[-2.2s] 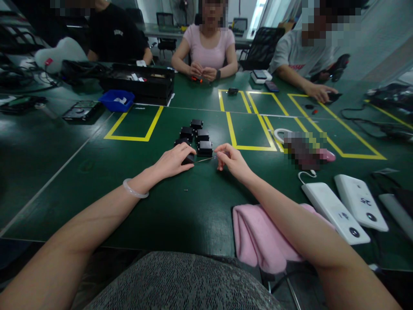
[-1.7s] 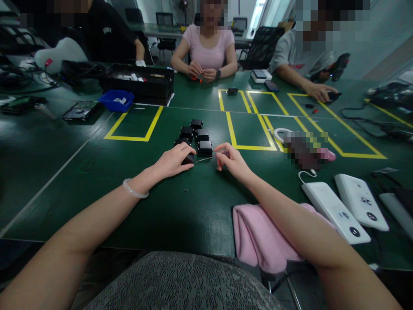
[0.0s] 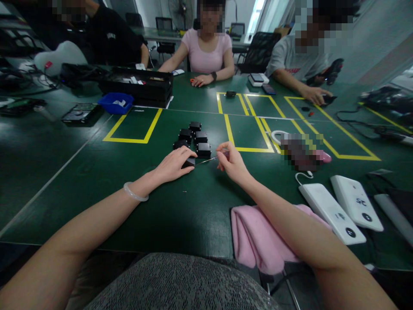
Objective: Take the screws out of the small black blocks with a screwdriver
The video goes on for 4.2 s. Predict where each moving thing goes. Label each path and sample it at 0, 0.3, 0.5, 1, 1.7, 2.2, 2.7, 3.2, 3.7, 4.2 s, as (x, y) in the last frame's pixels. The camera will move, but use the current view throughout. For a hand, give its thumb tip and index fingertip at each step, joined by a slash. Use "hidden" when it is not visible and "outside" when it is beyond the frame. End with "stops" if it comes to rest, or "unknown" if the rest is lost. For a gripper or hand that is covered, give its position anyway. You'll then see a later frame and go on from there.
small screwdriver with clear handle: (216, 158) (218, 158) (217, 156) hidden hidden hidden (208, 150) (213, 142) (215, 147) (222, 148)
left hand: (192, 167)/(196, 157) (196, 166)/(201, 156) (197, 168)/(202, 157) (193, 168)/(197, 156) (196, 165)/(196, 164) (197, 165)/(197, 163) (197, 165)/(195, 164) (186, 187)/(185, 189) (192, 169)/(188, 155) (194, 169)/(194, 157)
right hand: (214, 151)/(217, 152) (217, 149)/(221, 155) (214, 148)/(219, 153) (197, 147)/(200, 149) (197, 152)/(199, 153) (198, 152)/(198, 151) (203, 145)/(203, 145) (218, 135)/(219, 140) (216, 147)/(218, 146) (218, 149)/(221, 146)

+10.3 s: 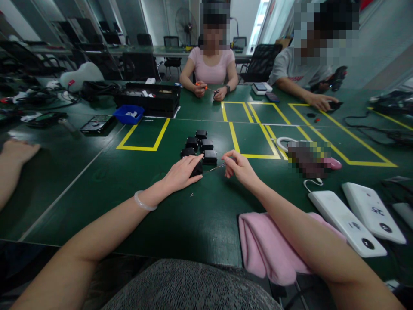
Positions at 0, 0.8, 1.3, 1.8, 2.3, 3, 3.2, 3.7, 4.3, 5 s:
left hand: (201, 175)/(204, 155) (200, 175)/(203, 155) (200, 175)/(203, 155) (200, 175)/(203, 155) (200, 175)/(203, 154) (201, 176)/(204, 156) (200, 175)/(204, 153) (200, 175)/(203, 163) (200, 175)/(204, 159) (199, 175)/(201, 165)

